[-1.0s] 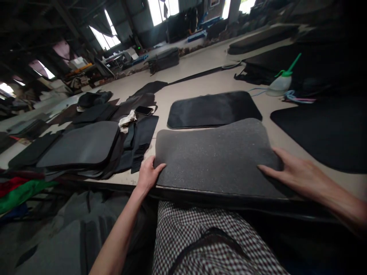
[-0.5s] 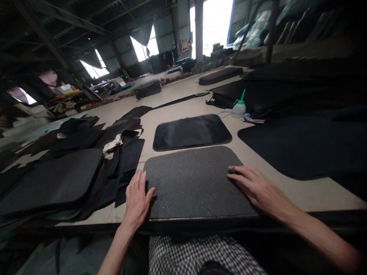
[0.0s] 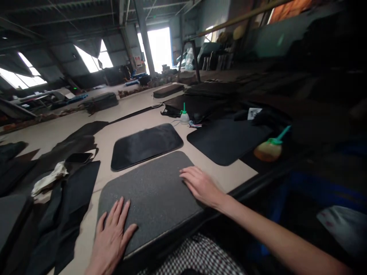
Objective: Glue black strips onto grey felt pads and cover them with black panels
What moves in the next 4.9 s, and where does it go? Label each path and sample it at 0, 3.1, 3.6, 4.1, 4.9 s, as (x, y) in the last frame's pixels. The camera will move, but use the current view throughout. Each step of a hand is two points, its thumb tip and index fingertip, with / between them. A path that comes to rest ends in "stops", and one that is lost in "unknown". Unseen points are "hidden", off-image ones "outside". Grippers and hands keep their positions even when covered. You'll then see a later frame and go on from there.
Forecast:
amber glue bottle with green nozzle: (269, 150) hidden (125, 200) (100, 226) (107, 183)

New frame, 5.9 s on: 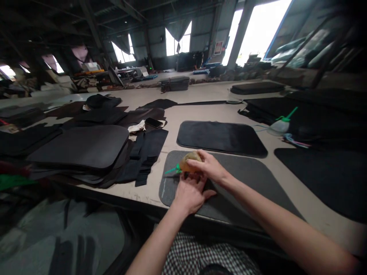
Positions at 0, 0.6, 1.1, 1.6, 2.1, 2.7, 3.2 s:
amber glue bottle with green nozzle: (190, 162) (194, 145) (224, 146) (298, 156) (342, 175) (217, 209) (288, 227)
left hand: (216, 193)/(209, 174) (217, 192)/(210, 174) (216, 192)/(211, 175) (215, 192)/(213, 176) (196, 174)/(195, 165) (170, 193)/(169, 192) (169, 193)/(168, 192)
right hand: (188, 161)/(190, 158) (189, 147)/(194, 140) (217, 148)/(221, 142) (281, 155)/(288, 152) (321, 171)/(315, 165) (196, 205)/(202, 188) (247, 213)/(249, 199)

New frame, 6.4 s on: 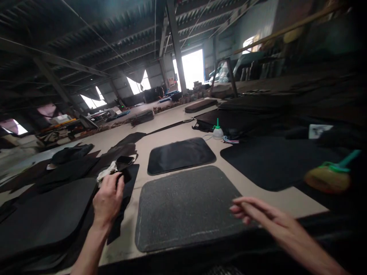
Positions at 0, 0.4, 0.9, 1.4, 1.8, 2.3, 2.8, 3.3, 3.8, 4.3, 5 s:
black fabric strip: (118, 210) (206, 242) (222, 257) (215, 222) (212, 204) (210, 204) (209, 200) stops
black fabric strip: hidden hidden hidden hidden hidden hidden hidden hidden (120, 202) (115, 206) (166, 269)
left hand: (123, 182)/(123, 176) outside/(230, 269) (195, 222)/(199, 234) (196, 181)/(195, 187) (195, 170)/(192, 172) (195, 170)/(193, 171) (195, 173)/(197, 172) (197, 172)/(196, 172) (157, 174)/(159, 169) (123, 191)/(124, 192) (156, 246)/(160, 258)
right hand: (234, 213)/(221, 209) (203, 222)/(196, 225) (212, 228)/(200, 222) (231, 231)/(222, 215) (230, 214)/(225, 210) (227, 213)/(222, 212) (226, 219)/(225, 217) (226, 227)/(223, 228) (230, 238)/(222, 228) (227, 231)/(216, 215) (170, 257)/(168, 241)

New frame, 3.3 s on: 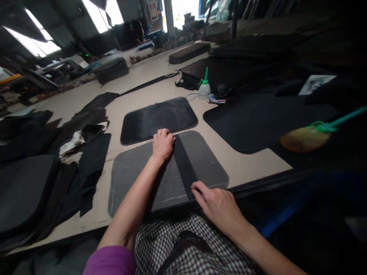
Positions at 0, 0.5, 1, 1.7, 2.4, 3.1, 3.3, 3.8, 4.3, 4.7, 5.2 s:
black fabric strip: hidden (82, 181) (76, 187) outside (137, 203) (134, 179) (134, 180) (128, 181) (130, 182) (139, 181) (143, 170)
left hand: (176, 138)/(175, 139) (128, 145)/(130, 138) (88, 167)/(91, 167) (106, 244)/(118, 245) (125, 169)/(129, 171) (134, 149)/(134, 150) (135, 149)/(135, 148) (133, 154)/(138, 151) (136, 155)/(137, 152) (136, 148)/(137, 149) (148, 145)/(145, 141)
right hand: (197, 191)/(195, 190) (200, 198)/(194, 189) (198, 198)/(189, 183) (120, 258)/(125, 232) (149, 212)/(146, 196) (141, 193)/(138, 192) (140, 193)/(138, 192) (135, 201)/(135, 199) (139, 204)/(140, 205) (148, 213)/(149, 206) (250, 152)/(243, 145)

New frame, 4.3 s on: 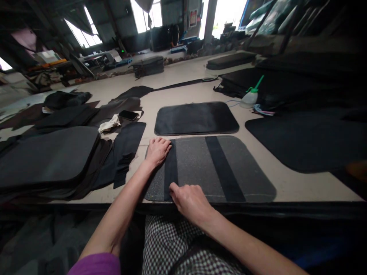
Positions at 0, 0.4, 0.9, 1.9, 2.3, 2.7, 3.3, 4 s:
black fabric strip: (171, 169) (181, 170) (189, 160) stops
black panel with printed backing: (299, 141) (299, 141) (299, 141) (306, 137) (312, 136) (334, 128) (300, 134) (252, 148)
left hand: (171, 147)/(172, 144) (171, 141)/(169, 142) (194, 139)/(187, 135) (234, 148)/(225, 142) (251, 151)/(239, 144) (290, 135)/(275, 138) (300, 136)/(279, 132) (256, 149)/(242, 134)
right hand: (175, 193)/(174, 194) (188, 203)/(187, 197) (311, 171)/(300, 162) (326, 139)/(318, 142) (333, 134)/(323, 139) (338, 133)/(328, 134) (318, 154)/(317, 137) (297, 140)/(309, 139)

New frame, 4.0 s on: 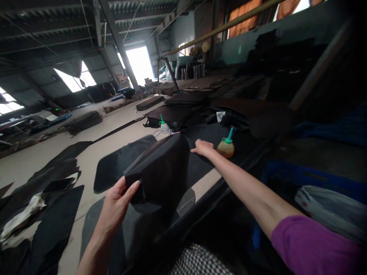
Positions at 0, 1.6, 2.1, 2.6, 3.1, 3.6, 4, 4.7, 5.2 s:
black panel with printed backing: (161, 172) (134, 219) (135, 217) (143, 208) (142, 208) (142, 210) (139, 210) (136, 213) (136, 213)
right hand: (190, 148)/(196, 145) (177, 184)/(173, 170) (176, 185)/(173, 172) (173, 186)/(174, 170) (174, 186)/(175, 170) (178, 186)/(168, 183) (181, 186)/(168, 183) (160, 169)/(158, 160) (154, 177)/(156, 163)

